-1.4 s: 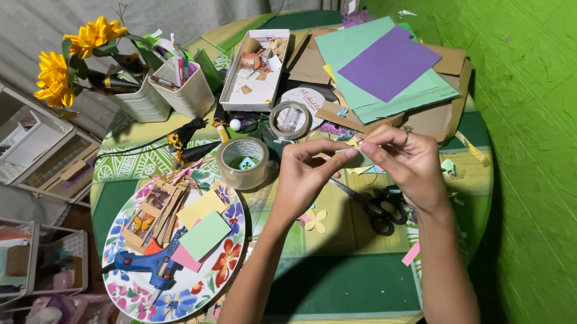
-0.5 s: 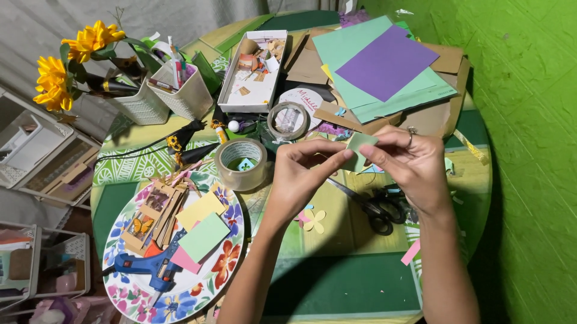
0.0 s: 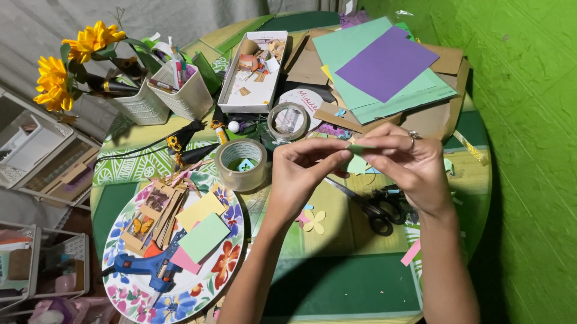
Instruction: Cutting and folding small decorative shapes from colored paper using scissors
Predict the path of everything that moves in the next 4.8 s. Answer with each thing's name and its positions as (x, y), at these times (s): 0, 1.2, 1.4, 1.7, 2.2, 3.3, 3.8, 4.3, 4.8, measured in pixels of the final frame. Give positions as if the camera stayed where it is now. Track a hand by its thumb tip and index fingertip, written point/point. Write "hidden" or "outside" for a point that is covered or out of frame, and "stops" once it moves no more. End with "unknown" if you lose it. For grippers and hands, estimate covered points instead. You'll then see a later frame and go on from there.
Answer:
small folded green paper: (357, 155) (353, 151) (353, 151) (356, 155) (352, 155) (361, 146) (361, 141) (357, 139) (366, 145)
left hand: (351, 156)/(351, 142) (355, 155)/(354, 148) (356, 156)/(353, 147) (356, 159)/(351, 145) (354, 155)/(351, 148) (357, 162)/(356, 162) (356, 152)/(353, 148) (353, 153)/(347, 153) (359, 159)/(356, 167)
right hand: (362, 156)/(358, 145) (358, 150)/(355, 150) (358, 149)/(355, 151) (360, 148)/(355, 151) (358, 145)/(352, 149) (368, 153)/(368, 152) (362, 147)/(364, 152) (378, 155)/(371, 142) (377, 222)/(384, 204)

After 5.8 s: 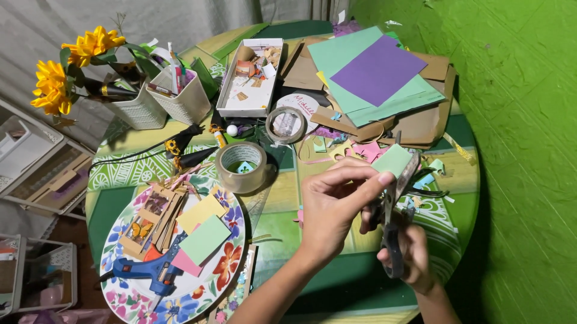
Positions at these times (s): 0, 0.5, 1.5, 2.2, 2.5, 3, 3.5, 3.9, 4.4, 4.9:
black-handled scissors: (391, 209) (391, 207) (392, 206) (393, 215) (393, 215) (390, 209) (396, 207) (387, 209) (390, 194) (382, 199)
small folded green paper: (392, 162) (391, 163) (387, 167) (379, 178) (378, 177) (385, 175) (388, 173) (381, 174) (388, 154) (373, 163)
left hand: (384, 179)/(383, 185) (387, 180)/(384, 192) (386, 180)/(382, 189) (379, 189)/(376, 186) (376, 192)/(373, 186) (381, 185)/(383, 189) (390, 198)/(384, 182) (379, 182)/(380, 187) (386, 190)/(381, 165) (368, 174)/(369, 174)
right hand: (379, 254)/(369, 218) (380, 250)/(372, 218) (382, 252)/(372, 221) (401, 238)/(377, 214) (398, 245)/(371, 220) (384, 253)/(371, 227) (398, 224)/(378, 212) (382, 254)/(367, 224) (391, 231)/(369, 213) (377, 243)/(365, 222)

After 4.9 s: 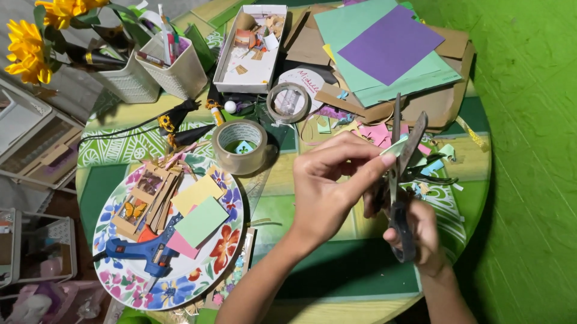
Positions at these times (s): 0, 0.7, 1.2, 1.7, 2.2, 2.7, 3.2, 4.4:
black-handled scissors: (396, 187) (387, 114) (363, 89) (373, 101) (373, 113) (376, 114) (372, 120) (423, 91)
small folded green paper: (394, 148) (386, 77) (356, 53) (365, 68) (358, 78) (365, 81) (356, 89) hidden
left hand: (388, 161)/(388, 160) (378, 111)/(380, 93) (356, 60)/(353, 55) (363, 73)/(361, 68) (356, 85)/(358, 81) (361, 82)/(363, 81) (353, 90)/(354, 91) (363, 110)/(366, 111)
right hand: (387, 234)/(373, 209) (372, 167)/(357, 157) (346, 119)/(346, 119) (361, 138)/(353, 131) (370, 153)/(361, 142) (369, 153)/(355, 137) (371, 159)/(360, 144) (384, 135)/(379, 116)

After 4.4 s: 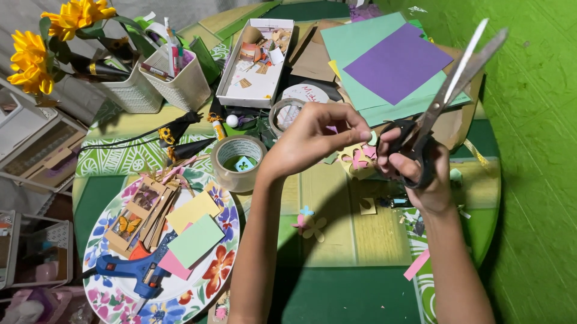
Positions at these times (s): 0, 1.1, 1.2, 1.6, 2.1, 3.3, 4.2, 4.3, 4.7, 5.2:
black-handled scissors: (430, 117) (429, 123) (428, 123) (432, 115) (439, 111) (442, 112) (418, 119) (378, 140) (309, 202) (371, 124)
green paper flower cutout: (372, 138) (384, 144) (384, 144) (383, 143) (389, 143) (392, 144) (372, 162) (350, 172) (314, 225) (312, 224)
left hand: (366, 137)/(369, 138) (380, 151)/(383, 145) (378, 149)/(383, 145) (374, 144)/(378, 147) (382, 146)/(389, 138) (386, 147)/(392, 149) (373, 138)/(371, 131) (340, 99)/(334, 94) (264, 62)/(271, 68) (317, 128)/(315, 128)
right hand: (388, 160)/(383, 139) (374, 154)/(385, 143) (374, 153)/(384, 143) (383, 144)/(387, 138) (393, 143)/(394, 141) (393, 145)/(398, 147) (381, 156)/(384, 156) (356, 170)/(360, 168) (315, 225)/(322, 221) (365, 153)/(368, 142)

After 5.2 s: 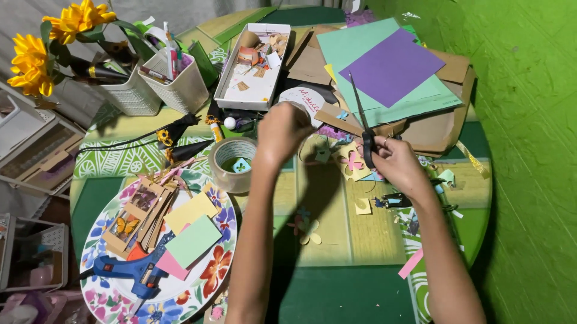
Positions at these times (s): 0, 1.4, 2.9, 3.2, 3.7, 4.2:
black-handled scissors: (365, 128) (419, 112) (431, 115) (436, 124) (412, 159) (415, 151)
small folded green paper: hidden (370, 129) (386, 134) (387, 136) (382, 152) (377, 140)
left hand: (313, 132)/(311, 131) (359, 125)/(360, 124) (374, 136)/(381, 126) (375, 136)/(381, 128) (375, 139)/(377, 135) (369, 135)/(371, 129)
right hand: (359, 156)/(363, 145) (372, 141)/(380, 133) (382, 140)/(387, 132) (385, 141)/(390, 132) (380, 152)/(385, 149) (384, 147)/(387, 132)

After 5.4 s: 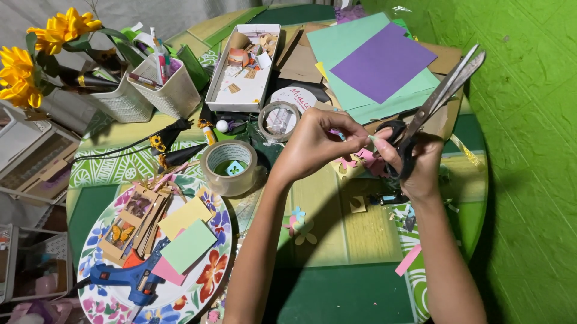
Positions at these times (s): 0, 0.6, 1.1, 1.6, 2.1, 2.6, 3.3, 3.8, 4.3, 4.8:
black-handled scissors: (421, 117) (443, 104) (451, 102) (448, 104) (439, 105) (404, 106) (401, 103) (390, 108) (298, 219) (328, 193)
small folded green paper: (372, 140) (396, 116) (397, 119) (393, 122) (384, 122) (356, 135) (320, 151) stops
green sticky note pad: (188, 246) (188, 246) (188, 246) (188, 246) (188, 246) (188, 246) (195, 244) (208, 240) (278, 208) (288, 205)
left hand: (367, 144)/(369, 137) (380, 125)/(383, 131) (389, 143)/(390, 130) (387, 138)/(386, 133) (386, 130)/(383, 129) (342, 148)/(333, 139) (194, 270)/(177, 236) (208, 251)/(214, 223) (273, 210)/(274, 187) (281, 203)/(289, 180)
right hand: (372, 139)/(379, 134) (396, 125)/(397, 128) (398, 123)/(399, 126) (394, 126)/(397, 127) (389, 130)/(395, 126) (372, 130)/(382, 117) (374, 130)/(381, 111) (360, 143)/(357, 124) (300, 244)/(300, 224) (308, 217)/(311, 207)

